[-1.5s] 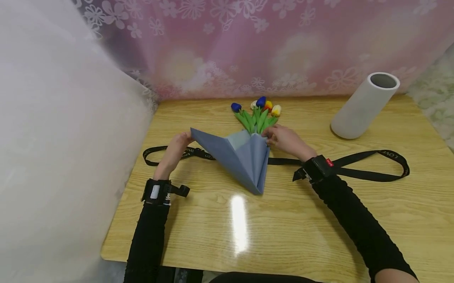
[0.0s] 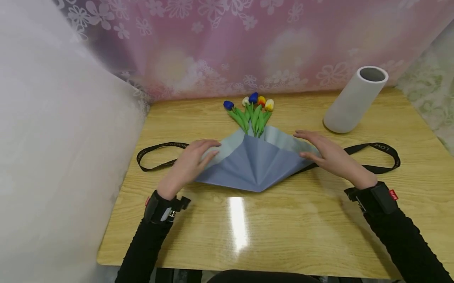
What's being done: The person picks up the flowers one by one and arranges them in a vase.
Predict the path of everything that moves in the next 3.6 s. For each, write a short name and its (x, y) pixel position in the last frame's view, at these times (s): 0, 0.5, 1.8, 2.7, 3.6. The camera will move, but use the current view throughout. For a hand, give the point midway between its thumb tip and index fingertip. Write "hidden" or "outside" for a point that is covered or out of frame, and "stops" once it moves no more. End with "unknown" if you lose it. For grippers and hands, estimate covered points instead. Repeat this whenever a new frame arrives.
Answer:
blue wrapping paper: (255, 161) (253, 171) (249, 154) (256, 181) (256, 181)
left hand: (222, 153) (234, 183) (224, 164) (216, 198) unknown
right hand: (300, 145) (317, 174) (292, 158) (307, 206) unknown

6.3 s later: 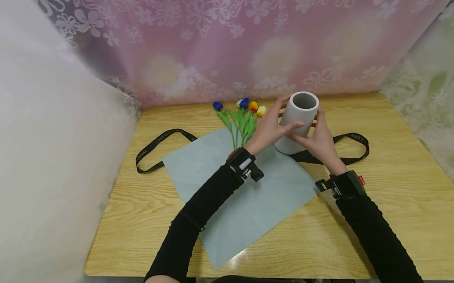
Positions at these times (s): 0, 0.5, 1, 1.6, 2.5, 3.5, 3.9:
blue tulip: (232, 134) (232, 134) (232, 134) (232, 133) (233, 128) (264, 94) (288, 50)
left hand: (301, 110) (285, 107) (234, 122) (233, 133) (235, 131) (267, 107) (288, 69)

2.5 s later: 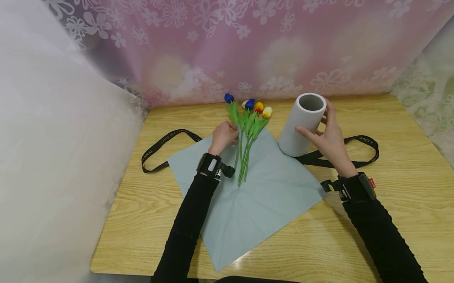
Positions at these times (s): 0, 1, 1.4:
blue tulip: (238, 129) (269, 95) (294, 51)
left hand: (240, 132) (272, 108) (294, 70)

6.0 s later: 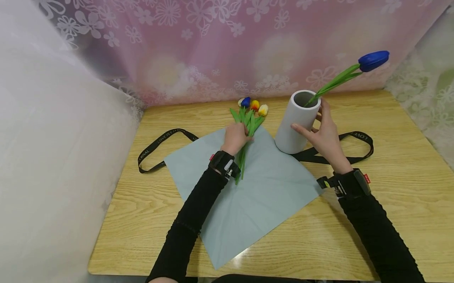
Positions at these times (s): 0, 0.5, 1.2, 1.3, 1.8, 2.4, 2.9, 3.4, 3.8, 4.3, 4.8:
pale yellow tulip: (247, 141) (249, 139) (253, 128) (254, 125) (257, 111) (263, 83) (285, 39) (298, 16) (308, 57) (315, 79) (328, 90)
left hand: (253, 138) (252, 139) (257, 127) (258, 124) (260, 112) (267, 86) (287, 41) (301, 22) (312, 61) (316, 85) (322, 94)

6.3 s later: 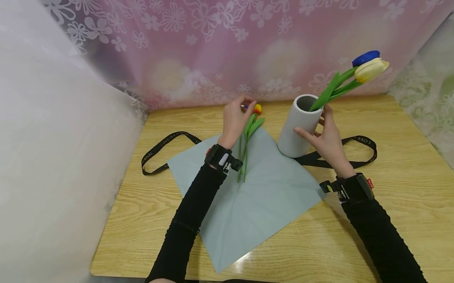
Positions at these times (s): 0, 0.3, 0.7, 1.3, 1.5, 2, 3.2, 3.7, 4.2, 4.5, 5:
blue tulip: (247, 138) (247, 138) (247, 138) (247, 138) (247, 138) (248, 132) (264, 90) (284, 52) (293, 24) (302, 39) (311, 71)
left hand: (258, 103) (255, 110) (249, 119) (249, 140) (249, 141) (251, 133) (268, 94) (288, 57) (297, 26) (306, 42) (314, 76)

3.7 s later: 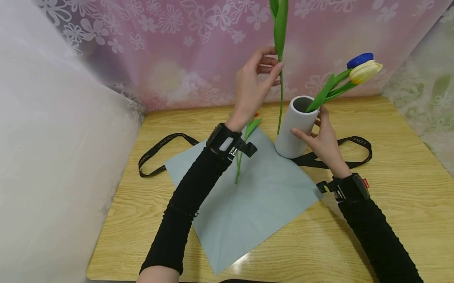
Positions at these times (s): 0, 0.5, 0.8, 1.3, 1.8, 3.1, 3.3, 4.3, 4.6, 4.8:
blue tulip: (280, 53) (289, 26) (298, 41) (307, 73) (314, 85) (297, 94) stops
left hand: (284, 59) (293, 29) (301, 44) (310, 77) (314, 92) (273, 84) (266, 85) (250, 120) (248, 129) (248, 135)

